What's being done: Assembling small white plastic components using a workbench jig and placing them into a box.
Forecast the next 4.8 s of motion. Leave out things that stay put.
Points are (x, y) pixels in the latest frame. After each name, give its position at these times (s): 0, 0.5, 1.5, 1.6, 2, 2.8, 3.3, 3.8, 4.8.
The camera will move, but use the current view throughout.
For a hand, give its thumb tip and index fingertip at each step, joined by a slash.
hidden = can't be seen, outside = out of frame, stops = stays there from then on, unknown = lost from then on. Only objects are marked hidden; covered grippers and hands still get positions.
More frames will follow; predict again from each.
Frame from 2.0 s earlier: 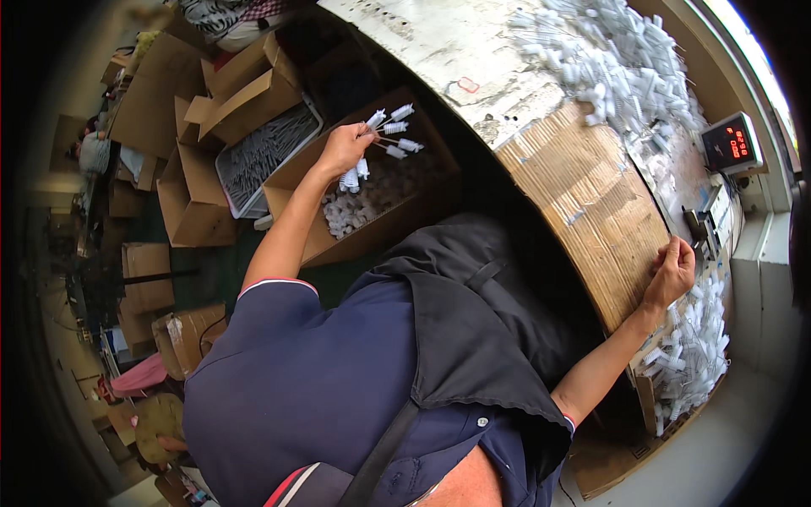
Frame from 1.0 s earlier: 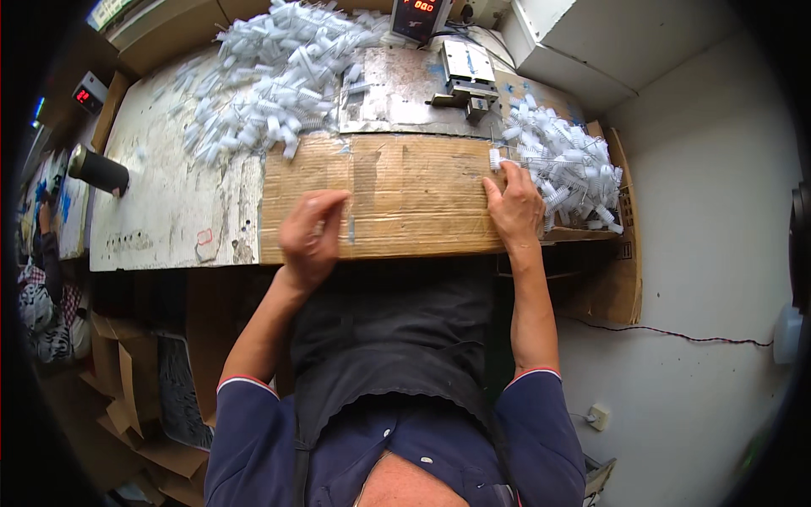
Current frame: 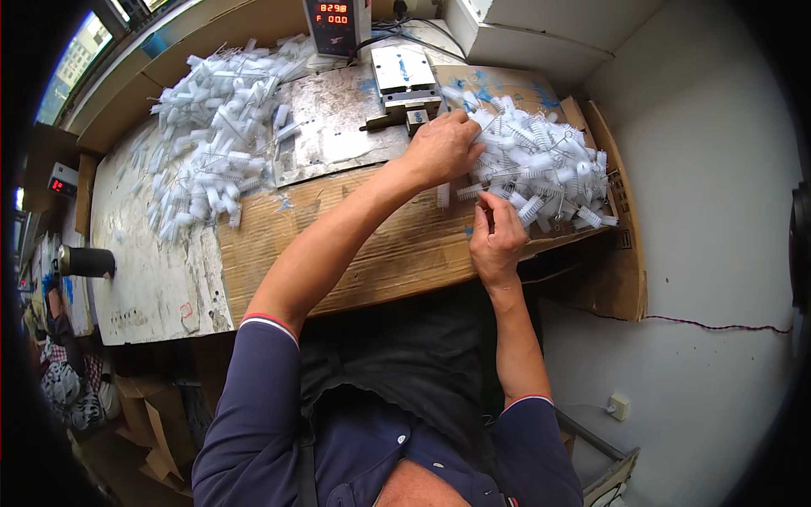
small white wire-handled brush: (470, 193) (451, 175) (412, 142) (409, 133) (409, 124) (402, 119) (399, 119) (355, 91) (395, 117)
small white wire-handled brush: (444, 195) (444, 195) hidden hidden hidden (399, 193) (392, 162) (380, 125) (363, 120)
left hand: (480, 146)/(472, 131) (438, 175)/(436, 155) (394, 167)/(388, 164) (379, 150)/(374, 149) (371, 145)/(367, 146) (376, 122)/(368, 118) (372, 134)/(373, 132) (350, 122)/(346, 116) (372, 128)/(369, 126)
right hand: (480, 207)/(483, 195) (464, 204)/(453, 187) (414, 156)/(424, 162) (409, 148)/(422, 155) (411, 136)/(421, 146) (429, 210)/(444, 213) (428, 176)/(433, 181) (415, 134)/(419, 143) (462, 106)/(469, 101)

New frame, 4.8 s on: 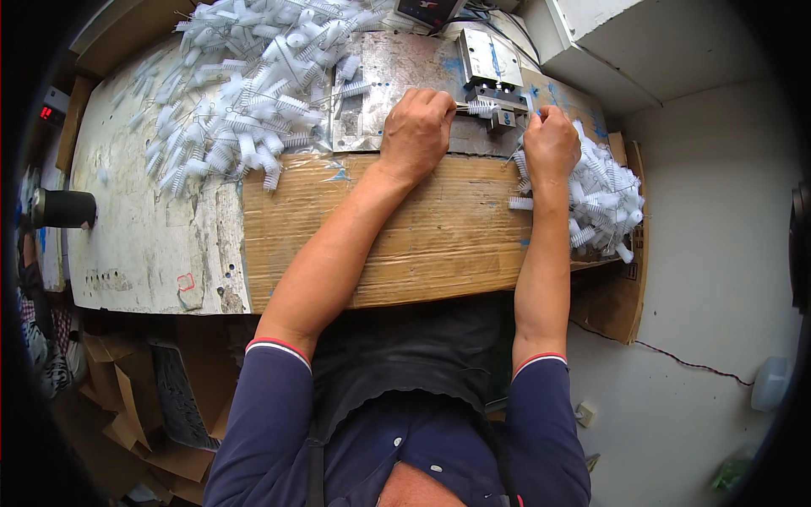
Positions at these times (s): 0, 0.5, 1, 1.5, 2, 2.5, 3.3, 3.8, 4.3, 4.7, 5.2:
small white wire-handled brush: (479, 108) (481, 113) (462, 85) (456, 76) (457, 78) (481, 98) (485, 105) (457, 82) (469, 89) stops
small white wire-handled brush: (483, 112) (483, 113) (476, 85) (464, 78) (463, 82) hidden hidden hidden hidden hidden hidden
small white wire-handled brush: (528, 104) (543, 92) (519, 122) (487, 119) (486, 119) (483, 112) (478, 118) (477, 89) hidden hidden hidden
small white wire-handled brush: hidden hidden hidden hidden hidden hidden (511, 140) (484, 122) (486, 113) (484, 111) (481, 108)
small white wire-handled brush: (520, 203) (520, 203) (520, 203) (520, 203) (520, 203) (520, 203) (520, 203) (520, 203) (520, 203) (486, 186) (490, 140)
right hand: (536, 115)/(543, 112) (541, 111)/(545, 114) (518, 139)/(523, 141) (489, 133)/(490, 139) (489, 132)/(489, 138) (490, 152)/(506, 173) (499, 158)/(496, 165) (484, 140)/(485, 146) (485, 129)/(489, 141) (508, 187)/(510, 182) (494, 160)/(498, 163)

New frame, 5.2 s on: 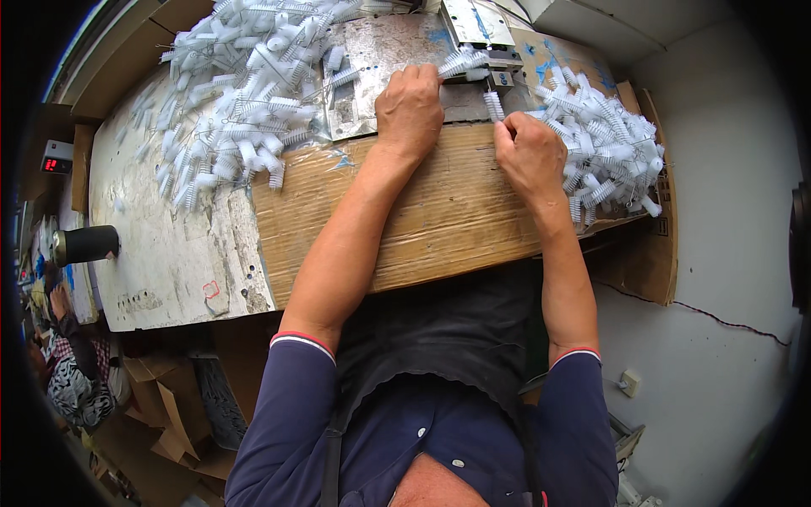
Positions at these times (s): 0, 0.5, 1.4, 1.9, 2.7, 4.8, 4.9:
small white wire-handled brush: (459, 61) (425, 34) (452, 55) (431, 45) (460, 81) hidden hidden
small white wire-handled brush: (476, 74) (466, 46) hidden hidden hidden hidden hidden
small white wire-handled brush: (493, 105) (482, 82) hidden hidden hidden hidden hidden
small white wire-handled brush: hidden hidden hidden hidden (483, 119) (471, 97) (470, 97)
left hand: (440, 82)/(432, 84) (430, 67)/(415, 72) (444, 72)/(431, 72) (428, 67)/(418, 69) (440, 102)/(438, 113) (439, 126)/(436, 120) (435, 120)/(432, 115)
right hand: (499, 124)/(505, 127) (489, 99)/(488, 106) (482, 85)/(488, 102) (488, 83)/(490, 90) (479, 86)/(479, 89) (466, 99)/(465, 107) (464, 98)/(463, 107)

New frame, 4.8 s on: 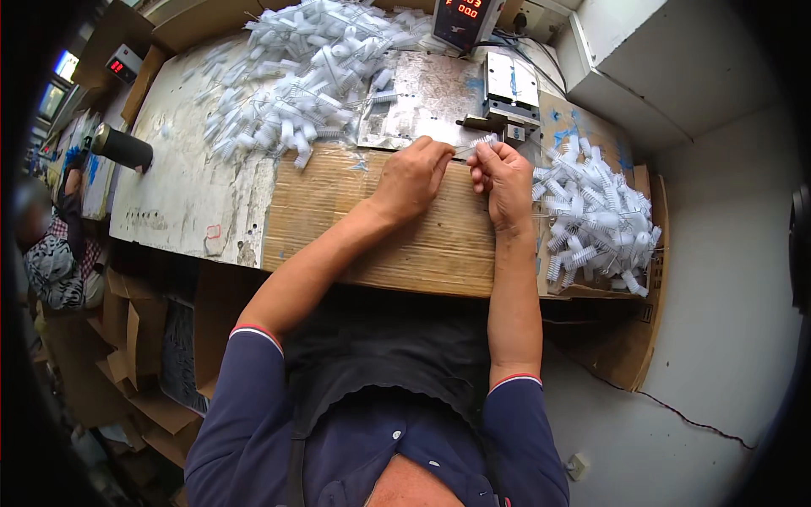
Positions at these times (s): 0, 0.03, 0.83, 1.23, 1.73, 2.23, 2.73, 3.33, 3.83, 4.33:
small white wire-handled brush: (484, 142) (483, 142) (480, 128) (478, 127) (498, 129) (498, 129) (497, 129) (496, 141) (487, 144) (489, 147)
left hand: (451, 161)/(451, 155) (450, 154)/(449, 150) (453, 135)/(446, 137) (451, 129)/(444, 132) (442, 115)/(440, 102) (431, 117)/(433, 108) (463, 131)/(458, 122) (437, 150)/(445, 141) (427, 159)/(435, 154) (441, 153)/(447, 148)
right hand: (481, 144)/(478, 151) (480, 143)/(478, 151) (486, 141)/(482, 140) (485, 143)/(479, 142) (483, 145)/(478, 143) (483, 146)/(478, 145) (483, 146)/(478, 144) (498, 144)/(502, 133) (482, 146)/(486, 135) (484, 143)/(481, 150)

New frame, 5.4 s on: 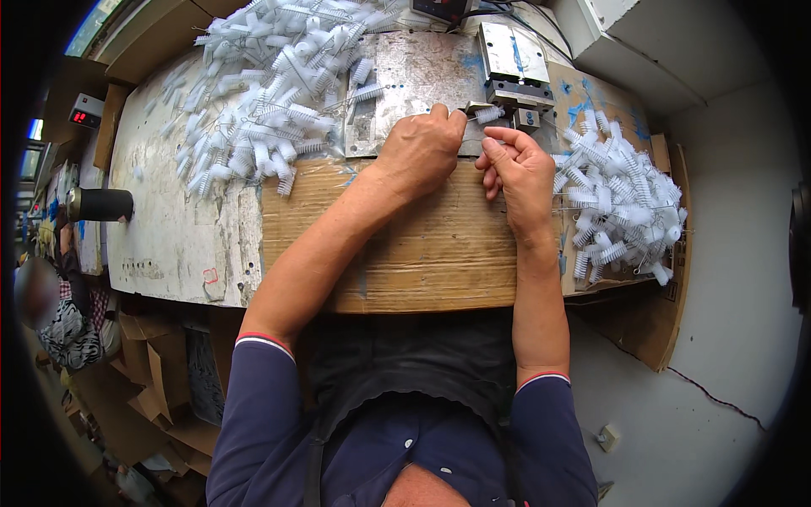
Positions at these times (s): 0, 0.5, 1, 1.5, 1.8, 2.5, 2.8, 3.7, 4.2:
small white wire-handled brush: (488, 114) (488, 113) (481, 116) (508, 113) (508, 113) (506, 112) (505, 112) (494, 141) (489, 141)
left hand: (446, 136)/(446, 129) (451, 134)/(452, 126) (438, 136)/(442, 128) (439, 128)/(436, 118) (433, 126)/(432, 119) (462, 116)/(453, 106) (460, 119)/(456, 115) (451, 158)/(450, 145) (458, 156)/(461, 147)

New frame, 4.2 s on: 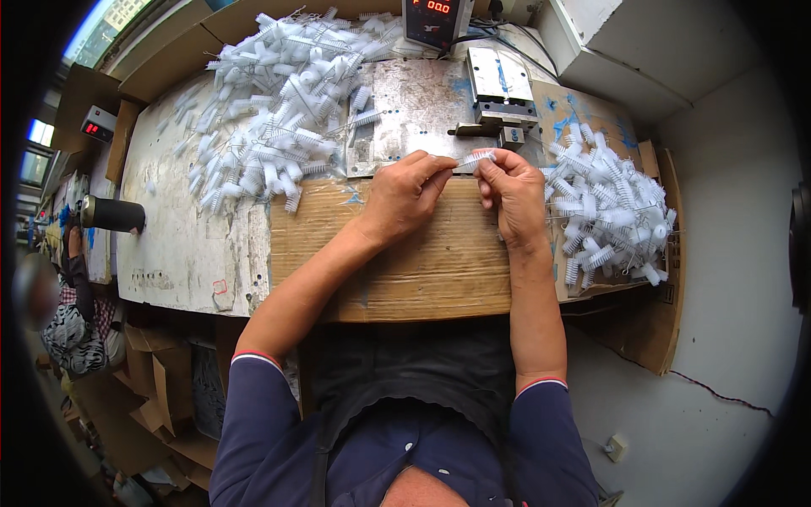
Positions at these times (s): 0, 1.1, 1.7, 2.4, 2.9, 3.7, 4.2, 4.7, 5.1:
small white wire-handled brush: (478, 158) (493, 131) (493, 131) (490, 129) (483, 151) (470, 168) (408, 199) (275, 359) hidden
left hand: (449, 174)/(452, 165) (443, 138)/(444, 125) (405, 134)/(405, 127) (455, 135)/(448, 130) (433, 159)/(430, 158) (427, 184)/(420, 192) (379, 230)/(377, 227) (280, 374)/(280, 373) (296, 359)/(290, 354)
right hand: (480, 160)/(475, 153) (492, 154)/(488, 152) (483, 159)/(479, 158) (483, 157)/(480, 156) (494, 155)/(497, 144) (478, 159)/(473, 155) (448, 167)/(443, 163) (468, 155)/(470, 155) (548, 127)/(551, 128)

